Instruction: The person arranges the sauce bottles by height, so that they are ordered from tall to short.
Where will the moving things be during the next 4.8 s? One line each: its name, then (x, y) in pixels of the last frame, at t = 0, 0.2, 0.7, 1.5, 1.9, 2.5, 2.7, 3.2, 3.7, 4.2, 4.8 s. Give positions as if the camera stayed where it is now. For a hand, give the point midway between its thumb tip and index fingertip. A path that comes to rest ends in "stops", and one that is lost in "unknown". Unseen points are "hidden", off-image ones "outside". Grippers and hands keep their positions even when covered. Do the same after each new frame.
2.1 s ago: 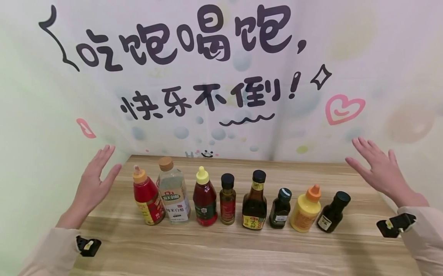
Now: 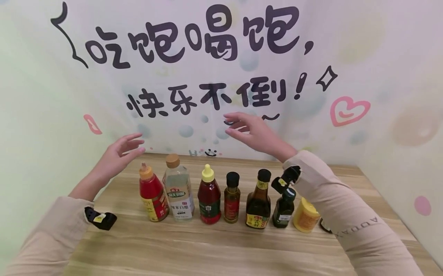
clear white vinegar bottle: (178, 191) (178, 191) (178, 191) (178, 191) (178, 191) (178, 189) (179, 190) (178, 190) (180, 189) (180, 168) (185, 157)
left hand: (143, 140) (146, 147) (149, 164) (152, 174) stops
right hand: (224, 124) (211, 126) (185, 140) (167, 159) (166, 162) (168, 163) (168, 164) (168, 166) (171, 165) (172, 143) (177, 134)

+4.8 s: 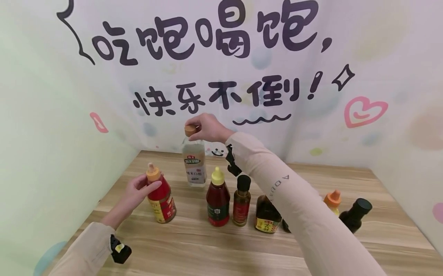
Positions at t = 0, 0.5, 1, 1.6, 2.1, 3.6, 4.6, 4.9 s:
right hand: (186, 135) (184, 137) (184, 136) (187, 130) (205, 120) (264, 167) (271, 182) (271, 182)

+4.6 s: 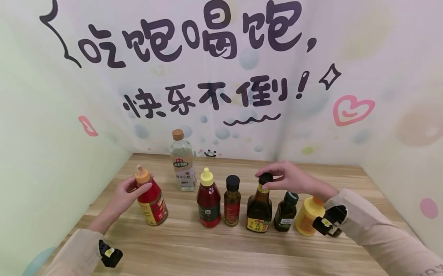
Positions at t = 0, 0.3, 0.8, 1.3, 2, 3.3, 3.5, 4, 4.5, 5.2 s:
red squeeze bottle with orange cap: (151, 199) (151, 199) (149, 199) (156, 192) (176, 183) (207, 166) stops
left hand: (149, 179) (148, 181) (147, 178) (154, 171) (178, 162) (210, 153) stops

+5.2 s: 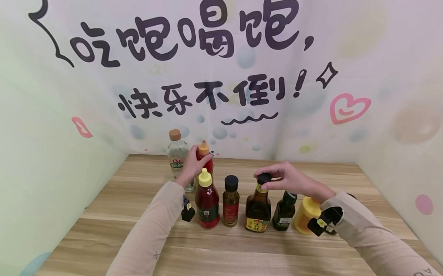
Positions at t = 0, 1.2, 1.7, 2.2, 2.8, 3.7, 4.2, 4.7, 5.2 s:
left hand: (206, 151) (205, 148) (205, 143) (203, 145) (209, 161) (211, 180) stops

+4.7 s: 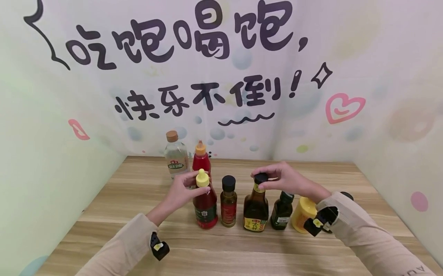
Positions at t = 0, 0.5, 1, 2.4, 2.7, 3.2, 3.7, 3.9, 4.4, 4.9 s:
dark red squeeze bottle with yellow cap: (205, 203) (205, 201) (205, 191) (222, 173) (225, 172) stops
left hand: (207, 180) (207, 177) (206, 167) (225, 153) stops

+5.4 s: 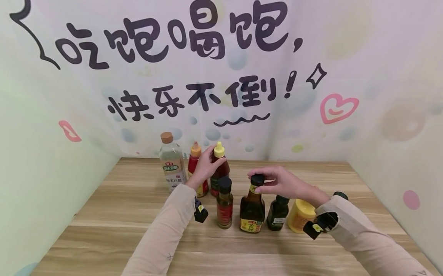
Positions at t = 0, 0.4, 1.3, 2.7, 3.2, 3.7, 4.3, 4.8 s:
dark soy sauce bottle with yellow label: (253, 208) (253, 208) (252, 207) (250, 180) (246, 173) (243, 173) stops
right hand: (251, 182) (251, 181) (249, 183) (249, 153) (244, 146) (242, 148) (240, 149) (240, 151)

